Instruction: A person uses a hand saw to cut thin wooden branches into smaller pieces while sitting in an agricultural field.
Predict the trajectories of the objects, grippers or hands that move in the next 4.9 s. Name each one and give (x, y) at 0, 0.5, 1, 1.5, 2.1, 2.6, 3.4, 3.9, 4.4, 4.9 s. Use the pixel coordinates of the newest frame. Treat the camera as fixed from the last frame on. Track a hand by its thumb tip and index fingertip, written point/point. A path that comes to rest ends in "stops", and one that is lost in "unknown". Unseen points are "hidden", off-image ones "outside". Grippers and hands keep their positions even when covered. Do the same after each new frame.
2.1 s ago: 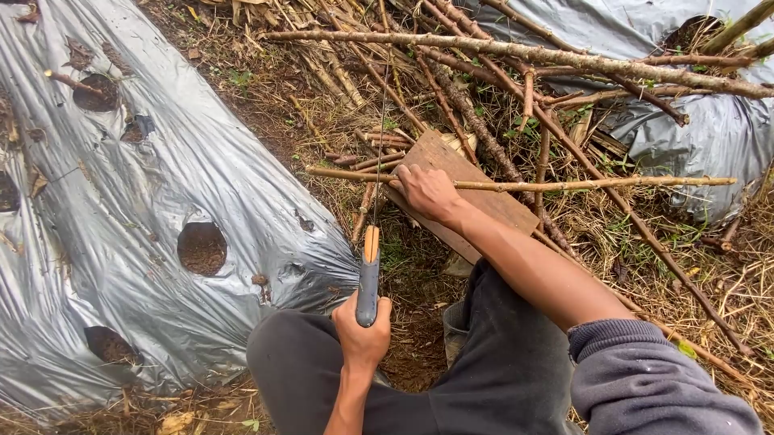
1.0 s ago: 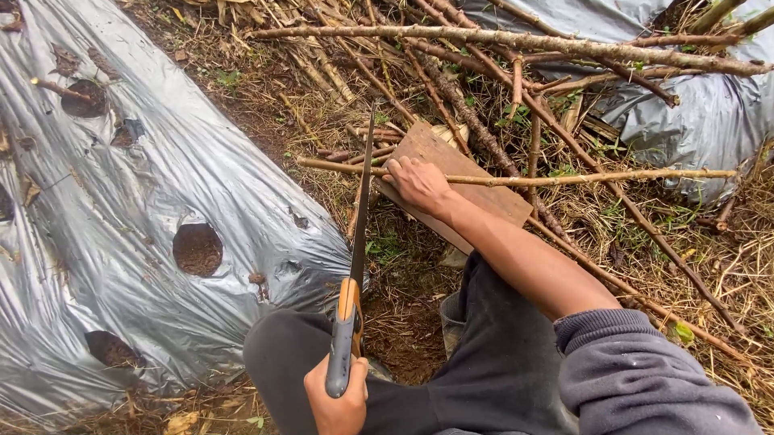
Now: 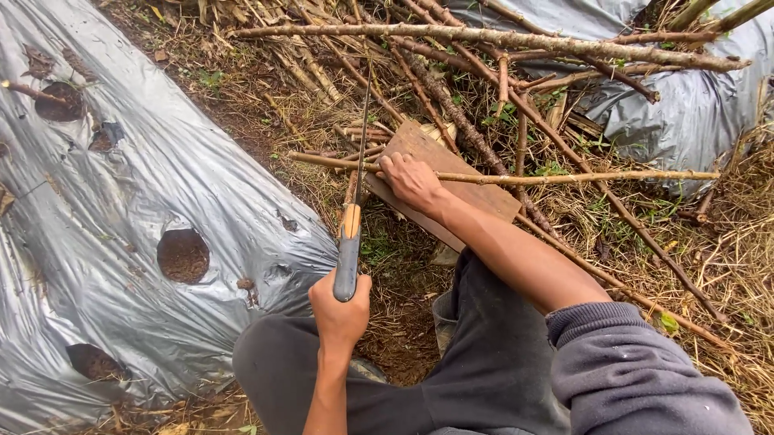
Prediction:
hand saw with orange and grey handle: (353, 211) (343, 225) (350, 225) (345, 264) (349, 249) (352, 225) (361, 221) (352, 281) (339, 282) (344, 240)
thin yellowish-brown branch: (504, 180) (485, 166) (490, 165) (489, 164) (493, 166) (501, 165) (518, 161) (511, 169) (512, 179) (514, 187)
left hand: (362, 277)/(356, 297) (354, 294)/(352, 305) (361, 291)/(357, 309) (360, 342)/(359, 355) (367, 325)/(365, 340) (367, 294)/(363, 309) (372, 288)/(370, 303) (368, 367)/(366, 379) (346, 370)/(346, 381) (352, 313)/(351, 318)
right hand: (378, 168)/(390, 166) (367, 176)/(383, 167) (367, 167)/(378, 159) (364, 170)/(376, 166) (365, 166)/(373, 157) (368, 168)/(378, 164) (380, 158)/(386, 152) (367, 164)/(381, 160) stops

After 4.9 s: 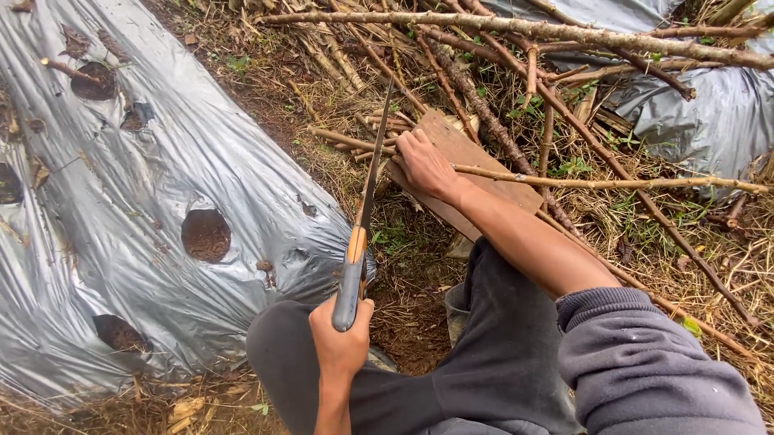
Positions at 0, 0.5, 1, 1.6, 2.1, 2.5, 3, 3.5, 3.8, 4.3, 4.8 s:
hand saw with orange and grey handle: (360, 230) (349, 269) (356, 254) (359, 217) (353, 266) (361, 229) (369, 211) (359, 242) (359, 211) (352, 221) (303, 178)
thin yellowish-brown branch: (535, 181) (530, 178) (531, 179) (536, 186) (531, 178) (532, 180) (536, 179) (530, 176) (569, 177) (564, 177) (550, 174)
left hand: (366, 304)/(365, 308) (353, 355)/(351, 366) (360, 335)/(353, 353) (361, 289)/(359, 297) (357, 351)/(357, 363) (365, 305)/(362, 319) (376, 282)/(372, 296) (367, 320)/(365, 331) (367, 282)/(367, 293) (354, 290)/(356, 299) (317, 233)/(318, 262)
right hand: (391, 154)/(399, 153) (384, 169)/(393, 163) (385, 161)/(397, 159) (385, 163)/(397, 160) (385, 164)/(394, 160) (385, 166)/(396, 165) (389, 160)/(396, 159) (384, 160)/(393, 161) (386, 159)/(396, 160) (384, 158)/(395, 159) (390, 155)/(392, 146)

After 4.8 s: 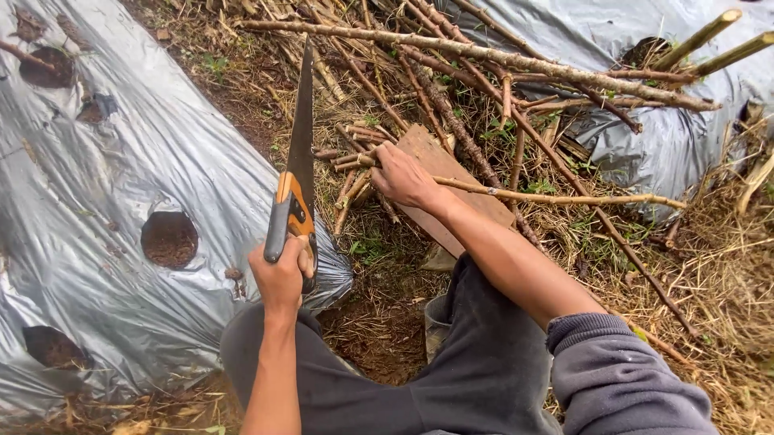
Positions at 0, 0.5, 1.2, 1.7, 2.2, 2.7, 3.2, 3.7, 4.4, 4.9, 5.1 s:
hand saw with orange and grey handle: (295, 184) (244, 191) (250, 190) (299, 200) (356, 218) (358, 220) (367, 223) (367, 225) (364, 259) (363, 234) (359, 272)
thin yellowish-brown branch: (522, 197) (492, 193) (441, 187) (456, 181) (462, 184) stops
left hand: (305, 239)/(305, 268) (280, 250)/(282, 273) (280, 251)/(279, 272) (322, 274)/(324, 299) (364, 283)/(361, 306) (369, 285)/(364, 309) (375, 290)/(372, 309) (379, 293)/(376, 312) (378, 330)/(372, 346) (371, 301)/(369, 315) (374, 346)/(369, 359)
right hand: (374, 170)/(376, 162) (419, 199)/(414, 165) (376, 183)/(379, 174) (372, 172)/(384, 168) (367, 175)/(377, 170) (368, 173)/(376, 166) (367, 174)/(377, 162) (368, 173)/(379, 163) stops

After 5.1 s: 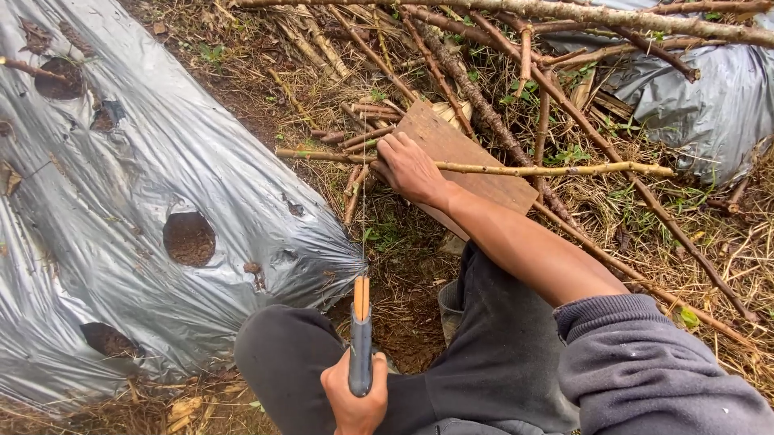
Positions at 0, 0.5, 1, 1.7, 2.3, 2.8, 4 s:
hand saw with orange and grey handle: (362, 279) (366, 238) (367, 214) (364, 219) (353, 264) (358, 254) (350, 246)
left hand: (379, 357)/(374, 372) (378, 313)/(374, 330) (381, 281)/(376, 304) (378, 286)/(371, 306) (365, 344)/(358, 363) (368, 333)/(363, 348) (360, 319)/(353, 339)
right hand: (370, 160)/(384, 158) (374, 161)/(386, 159) (374, 160)/(387, 157) (373, 162)/(384, 159) (370, 159)/(382, 157) (373, 157)/(385, 156) (382, 137)/(388, 146)

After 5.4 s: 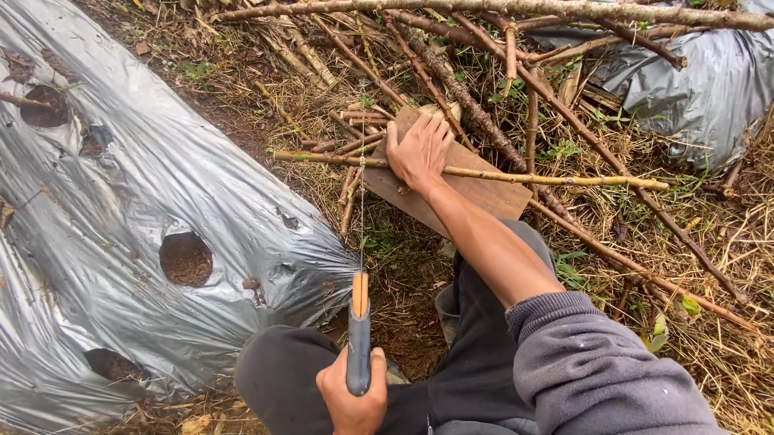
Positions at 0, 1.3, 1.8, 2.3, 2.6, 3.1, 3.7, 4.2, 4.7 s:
hand saw with orange and grey handle: (360, 275) (364, 280) (364, 181) (358, 225) (358, 215) (286, 238) (253, 233) (260, 234) (299, 220)
thin yellowish-brown branch: (470, 173) (472, 173) (471, 173) (471, 175) (516, 185) (524, 180) (521, 181) (434, 169) (432, 162)
left hand: (377, 353)/(372, 369) (383, 363)/(379, 374) (375, 249)/(368, 270) (369, 297)/(362, 319) (367, 287)/(363, 320) (302, 313)/(307, 353) (274, 294)/(277, 323) (283, 294)/(283, 324) (320, 296)/(322, 318)
right hand: (393, 123)/(427, 112) (404, 120)/(418, 122) (405, 122)/(418, 125) (405, 124)/(415, 128) (402, 130)/(420, 125) (398, 119)/(417, 114) (435, 177)/(439, 160) (369, 171)/(369, 162) (366, 164)/(368, 152)

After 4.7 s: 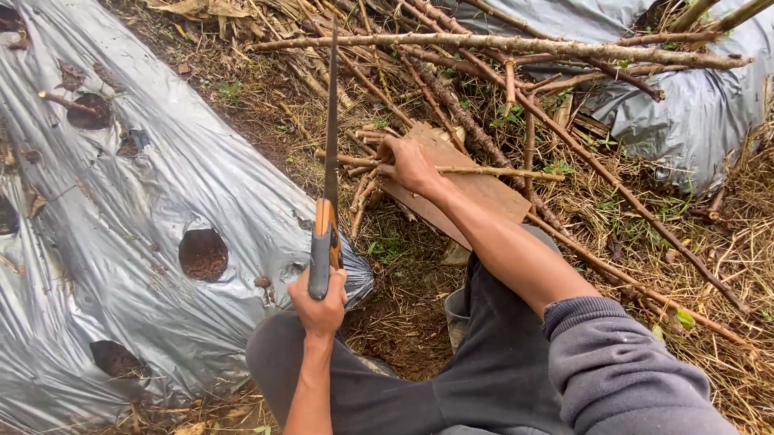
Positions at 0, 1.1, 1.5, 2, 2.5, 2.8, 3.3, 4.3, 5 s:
hand saw with orange and grey handle: (328, 199) (375, 211) (379, 213) (380, 214) (378, 202) (376, 238) (377, 206) (367, 251) (377, 247)
left hand: (342, 271)/(344, 291) (381, 277)/(375, 298) (388, 280)/(386, 291) (394, 279)/(393, 289) (390, 262)/(387, 279) (390, 304)/(387, 320) (389, 268)/(386, 282) (382, 321)/(378, 334) (391, 316)/(389, 331)
right hand: (380, 169)/(382, 158) (422, 123)/(435, 120) (421, 126)/(434, 152) (423, 125)/(432, 151) (423, 124)/(432, 147) (425, 126)/(431, 151) (427, 128)/(429, 154) (414, 135)/(427, 162) (383, 170)/(393, 172)

